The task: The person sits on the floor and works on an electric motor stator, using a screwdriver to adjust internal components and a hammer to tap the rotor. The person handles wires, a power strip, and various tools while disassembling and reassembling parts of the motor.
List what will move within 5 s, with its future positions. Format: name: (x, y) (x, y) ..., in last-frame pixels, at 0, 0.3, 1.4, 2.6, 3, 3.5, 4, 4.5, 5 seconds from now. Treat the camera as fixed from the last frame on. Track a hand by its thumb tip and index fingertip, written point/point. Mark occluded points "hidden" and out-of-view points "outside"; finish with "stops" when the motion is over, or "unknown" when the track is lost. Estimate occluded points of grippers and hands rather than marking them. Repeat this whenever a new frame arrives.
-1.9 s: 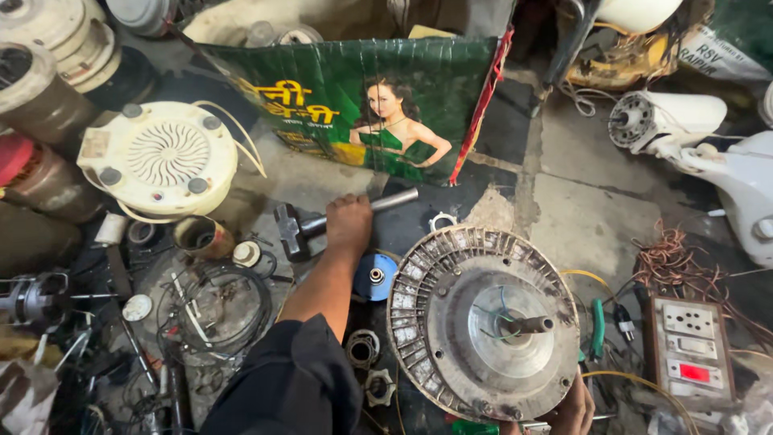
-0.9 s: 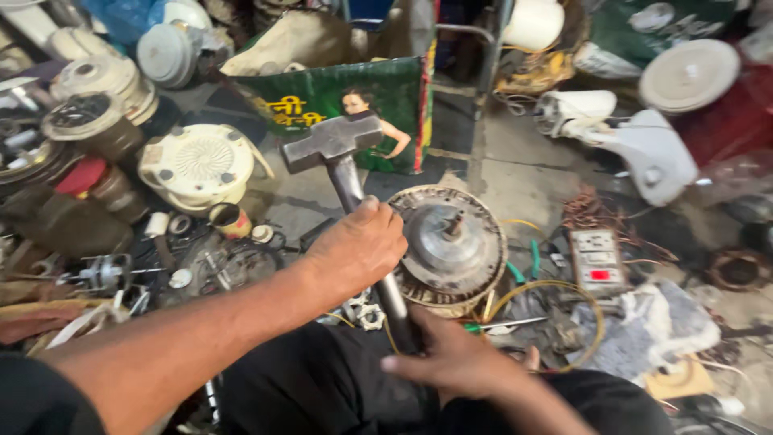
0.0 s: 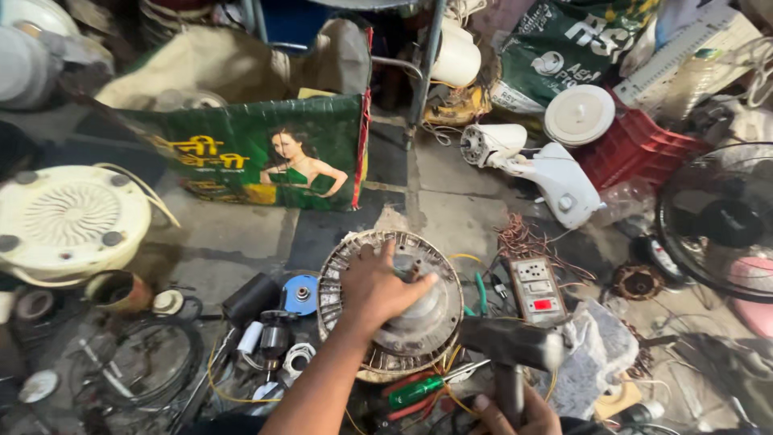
steel-handled sledge hammer: (510, 375) (614, 376) (612, 352) (542, 285) (463, 295) (496, 293) (479, 353) (458, 386) (463, 403)
round metal motor cover with brass-coloured inner ring: (413, 300) (403, 276) (387, 280) (402, 297) (397, 298) (397, 299) (354, 270) (372, 276) (403, 309)
copper-wound stator with shaft and base plate: (415, 272) (416, 274) (396, 274) (410, 286) (405, 290) (399, 282) (394, 275) (411, 280) (406, 295)
left hand: (433, 283)/(387, 236) (429, 274)/(392, 216) (411, 273)/(364, 216) (431, 290)/(387, 238) (426, 292)/(383, 237) (427, 284)/(385, 236) (316, 232)/(346, 232) (333, 239)/(357, 240) (425, 300)/(391, 258)
right hand: (481, 394)/(490, 380) (515, 359)/(523, 333) (479, 342)/(510, 319) (508, 317)/(530, 272) (471, 338)/(499, 316) (485, 332)/(516, 327) (471, 373)/(480, 363) (449, 370)/(472, 354) (457, 343)/(461, 323)

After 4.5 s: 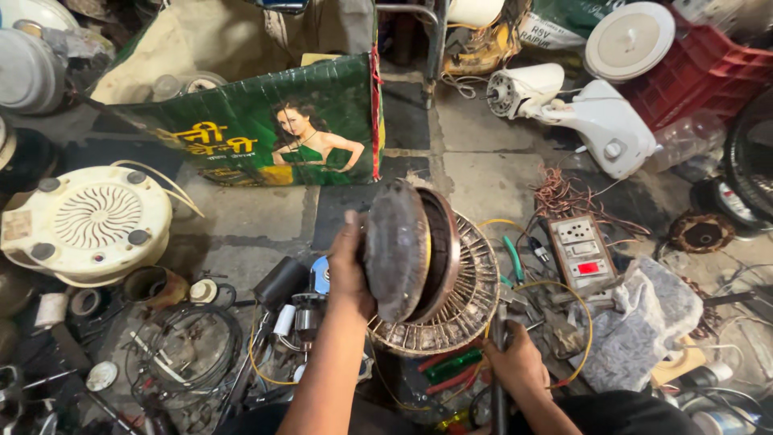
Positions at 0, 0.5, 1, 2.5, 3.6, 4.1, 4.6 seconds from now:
round metal motor cover with brass-coloured inner ring: (396, 251) (433, 284) (431, 285) (428, 276) stops
copper-wound stator with shaft and base plate: (440, 254) (435, 269) (442, 275) (435, 259) stops
left hand: (349, 216)/(377, 213) (457, 277)/(416, 232) (362, 259)/(363, 239) (382, 314)/(373, 293) (393, 376)/(386, 347) outside/(427, 408) (410, 399)/(409, 397)
right hand: (488, 337)/(512, 320) (496, 317)/(498, 293) (496, 295)/(497, 272) (458, 399)/(446, 385) (439, 411)/(434, 390) (464, 434)/(458, 422) (485, 410)/(488, 397)

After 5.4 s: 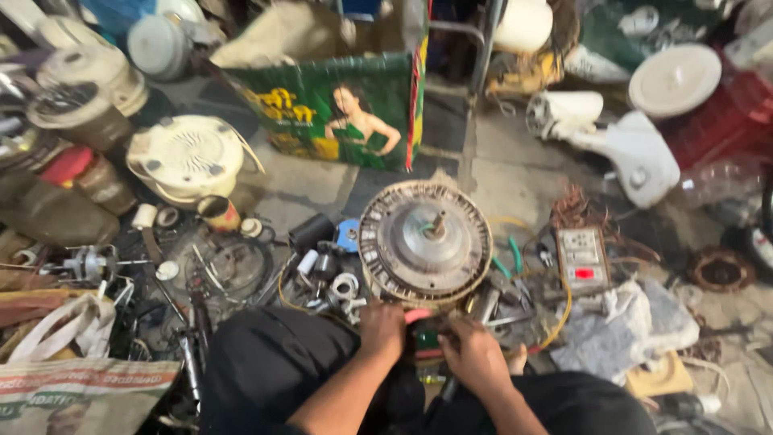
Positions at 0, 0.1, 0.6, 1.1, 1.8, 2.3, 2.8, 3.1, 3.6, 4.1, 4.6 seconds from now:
copper-wound stator with shaft and base plate: (436, 226) (436, 226) (436, 226) (436, 226) (436, 226) (436, 226) (436, 226) (436, 226) (414, 203) (406, 200) (364, 195)
red-handled cutting pliers: (418, 317) (425, 323) (452, 347) (544, 362) (615, 374) (529, 303) (386, 241) (399, 242) (452, 244) (455, 342) (428, 337)
left hand: (397, 316)/(398, 313) (399, 319)/(402, 313) (452, 321)/(471, 289) (408, 215)/(401, 213) (402, 219)/(398, 216) (397, 216)/(395, 211) (392, 215)/(390, 214) (395, 216)/(392, 213) (381, 203)/(373, 189) (430, 211)/(431, 204) (395, 208)/(389, 197)
right hand: (440, 336)/(444, 322) (437, 328)/(442, 311) (466, 351)/(433, 320) (634, 384)/(647, 377) (628, 388)/(606, 368) (538, 323)/(545, 310) (414, 235)/(410, 255) (422, 227)/(422, 252) (468, 252)/(461, 259) (448, 355)/(478, 327) (476, 247)/(488, 245)

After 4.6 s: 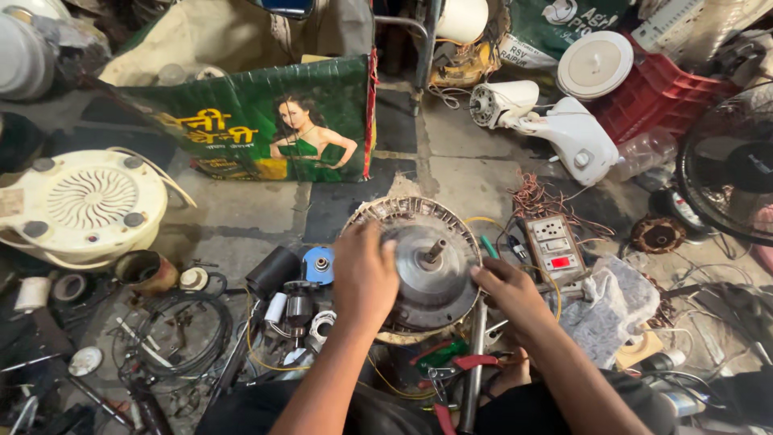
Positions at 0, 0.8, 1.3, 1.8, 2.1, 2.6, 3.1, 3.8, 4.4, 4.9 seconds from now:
round metal motor cover with brass-coloured inner ring: (423, 266) (449, 130) (395, 256) (344, 228) (235, 229) (255, 247) (265, 249) (334, 215) (385, 232) (385, 232)
copper-wound stator with shaft and base plate: (434, 253) (434, 253) (434, 253) (434, 253) (418, 268) (421, 270) (421, 270) (453, 285) (508, 289) (447, 296)
left hand: (395, 247)/(384, 233) (358, 193)/(352, 153) (349, 266)/(369, 240) (266, 246)/(293, 219) (168, 251)/(195, 215) (215, 268)/(236, 254) (245, 266)/(243, 266) (282, 237)/(293, 228) (411, 273)/(413, 260) (402, 294)/(419, 274)
right hand: (477, 272)/(482, 264) (533, 146)/(546, 122) (431, 328)/(423, 280) (474, 256)/(475, 221) (427, 268)/(442, 237) (480, 270)/(482, 255) (502, 316)/(502, 301) (479, 255)/(479, 245) (538, 245)/(543, 231) (487, 268)/(488, 252)

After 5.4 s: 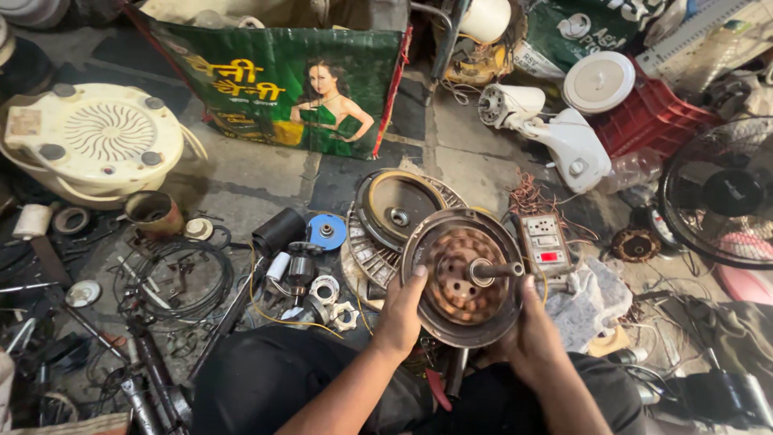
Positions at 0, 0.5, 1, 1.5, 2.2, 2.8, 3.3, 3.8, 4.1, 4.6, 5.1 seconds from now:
round metal motor cover with brass-coloured inner ring: (401, 208) (402, 213) (394, 216) (326, 180) (356, 209) stops
copper-wound stator with shaft and base plate: (464, 278) (502, 317) (443, 257) stops
left hand: (419, 270)/(437, 258) (405, 256)/(379, 240) (376, 223)/(364, 215) (322, 202)/(303, 202) (340, 224)/(320, 220) (266, 215)/(246, 208) (173, 272)/(173, 273) (135, 257)/(139, 254) (176, 257)/(176, 257) (341, 221)/(337, 214) (234, 244)/(231, 243)
right hand: (532, 277)/(500, 274) (541, 310)/(516, 311) (511, 252)/(492, 254) (480, 223)/(460, 223) (510, 286)/(487, 281) (401, 325)/(397, 336) (393, 318)/(389, 323) (392, 321)/(389, 326) (393, 324)/(389, 326) (400, 340)/(396, 339) (399, 326)/(392, 331)

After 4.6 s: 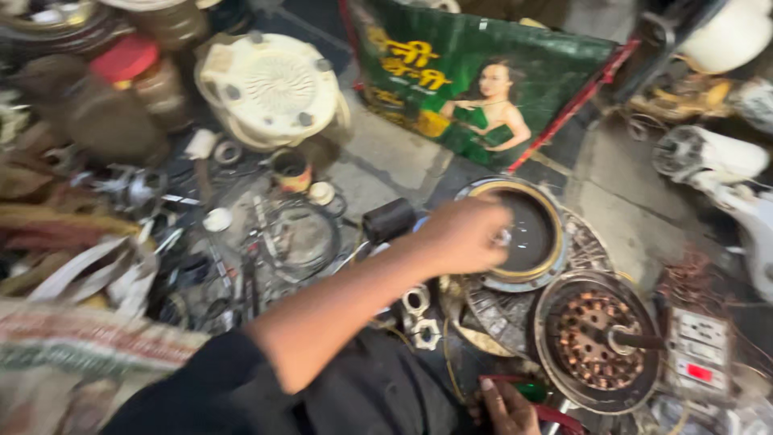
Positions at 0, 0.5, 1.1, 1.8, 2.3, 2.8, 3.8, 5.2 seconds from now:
round metal motor cover with brass-coloured inner ring: (517, 233) (517, 233) (517, 233) (517, 233) (517, 233) (517, 233) (517, 233) (535, 249)
left hand: (491, 244)/(489, 234) (373, 226)/(369, 224) (402, 211)/(395, 208) (361, 260)/(354, 255) (261, 299)/(254, 296) (299, 272)/(300, 269) (228, 322)/(220, 316) (492, 246)/(453, 233)
right hand: (494, 387)/(489, 382) (497, 370)/(486, 370) (490, 382)/(483, 379) (499, 359)/(490, 359) (488, 353)/(475, 354) (498, 356)/(491, 357) (492, 370)/(485, 373) (653, 410)/(633, 391)

